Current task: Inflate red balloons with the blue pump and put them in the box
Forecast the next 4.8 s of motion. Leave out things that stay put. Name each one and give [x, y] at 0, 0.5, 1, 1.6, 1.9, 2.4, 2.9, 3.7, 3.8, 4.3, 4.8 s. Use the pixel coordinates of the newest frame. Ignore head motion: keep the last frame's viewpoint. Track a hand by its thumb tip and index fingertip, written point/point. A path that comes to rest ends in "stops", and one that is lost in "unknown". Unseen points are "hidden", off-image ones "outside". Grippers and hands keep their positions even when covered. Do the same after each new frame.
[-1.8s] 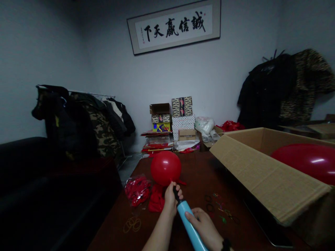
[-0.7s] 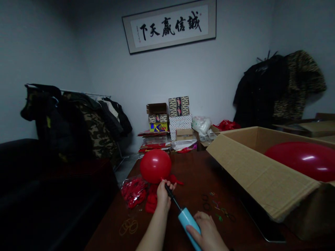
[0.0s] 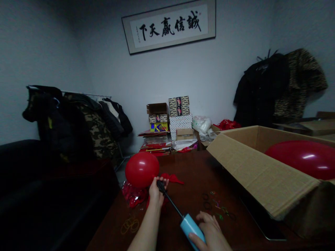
red balloon: [142, 169] [164, 167] [157, 174] [160, 170] [146, 168] [147, 173] [169, 166] [169, 167] [166, 166] [158, 170] [144, 175]
blue hand pump: [192, 230] [186, 219] [190, 218] [189, 218] [189, 225] [188, 226] [188, 221] [193, 217] [193, 217] [188, 219] [189, 233]
left hand: [158, 177]/[158, 179] [169, 181]/[171, 185] [170, 181]/[174, 180] [171, 179]/[171, 184] [157, 174]/[156, 177] [165, 177]/[164, 180] [175, 181]/[175, 185] [173, 180]/[174, 182] [173, 179]/[174, 182] [166, 178]/[168, 184] [156, 181]/[157, 180]
right hand: [190, 234]/[195, 234] [182, 212]/[186, 217] [185, 216]/[190, 216] [185, 213]/[190, 216] [187, 227]/[193, 226] [186, 220]/[190, 232] [185, 211]/[188, 223] [189, 210]/[193, 215] [189, 210]/[193, 213] [186, 213]/[190, 216] [191, 230]/[193, 246]

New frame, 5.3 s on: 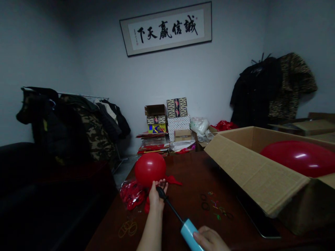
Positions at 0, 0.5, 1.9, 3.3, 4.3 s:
red balloon: [150, 170] [165, 169] [145, 168] [155, 163] [161, 169]
blue hand pump: [191, 235] [189, 220] [192, 233] [189, 221] [186, 222]
left hand: [156, 181]/[157, 183] [170, 180]/[172, 184] [155, 179]/[156, 183] [166, 178]/[168, 185] [164, 179]/[166, 187]
right hand: [195, 232]/[197, 249] [185, 208]/[189, 216] [192, 238]/[197, 242] [187, 221]/[190, 220] [185, 215]/[188, 226]

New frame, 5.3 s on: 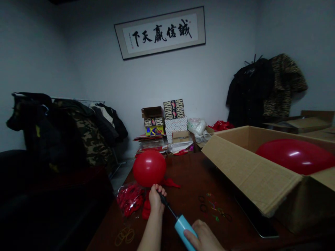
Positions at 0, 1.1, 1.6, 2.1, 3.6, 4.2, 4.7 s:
red balloon: [150, 168] [154, 163] [142, 164] [143, 167] [144, 166] [158, 169] [139, 166]
blue hand pump: [186, 231] [181, 223] [187, 237] [185, 232] [186, 239] [183, 229] [185, 235]
left hand: [157, 183]/[157, 189] [162, 177]/[162, 185] [151, 177]/[150, 183] [157, 178]/[157, 184] [153, 181]/[152, 187] [164, 185]/[165, 192] [150, 179]/[149, 185]
right hand: [186, 230]/[190, 233] [182, 221]/[183, 223] [187, 244]/[192, 241] [186, 232]/[187, 238] unknown

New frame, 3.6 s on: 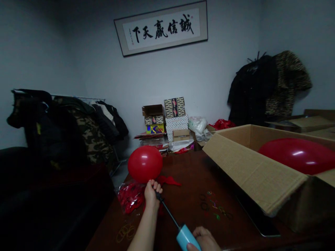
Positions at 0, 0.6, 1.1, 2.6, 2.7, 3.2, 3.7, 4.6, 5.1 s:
red balloon: [145, 164] [159, 167] [140, 164] [154, 175] [153, 172] [158, 164] [139, 173] [160, 165] [144, 171]
blue hand pump: [186, 238] [184, 227] [186, 233] [180, 220] [180, 220] [180, 219] [184, 229] [178, 220] [185, 231]
left hand: [153, 179]/[153, 185] [165, 183]/[165, 190] [150, 178]/[149, 183] [160, 179]/[161, 184] [160, 179]/[162, 183] [160, 178]/[162, 183] [147, 176]/[149, 181] [158, 178]/[159, 185] [149, 178]/[149, 184]

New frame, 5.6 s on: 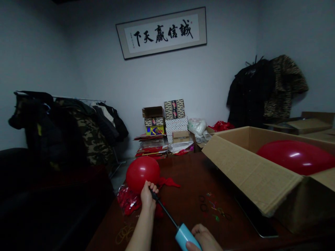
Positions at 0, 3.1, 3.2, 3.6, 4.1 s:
red balloon: [143, 174] [164, 178] [165, 179] [170, 183] [161, 181]
blue hand pump: [186, 238] [186, 247] [185, 249] outside outside
left hand: [149, 179]/[150, 186] [169, 196]/[168, 201] unknown

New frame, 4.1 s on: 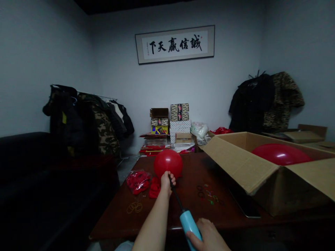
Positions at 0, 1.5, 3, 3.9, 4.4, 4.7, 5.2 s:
red balloon: [168, 165] [140, 154] [136, 166] [165, 166] [130, 168] [136, 171] [170, 165]
blue hand pump: [190, 227] [180, 227] [181, 227] [179, 220] [180, 235] [179, 229] [182, 221]
left hand: [170, 171]/[170, 174] [152, 167]/[151, 170] [157, 177]/[156, 180] [163, 179]/[163, 182] [152, 176]/[151, 179] [159, 179]/[159, 183] [167, 181]/[168, 181]
right hand: [189, 230]/[194, 231] [179, 232]/[182, 229] [180, 228]/[183, 230] unknown

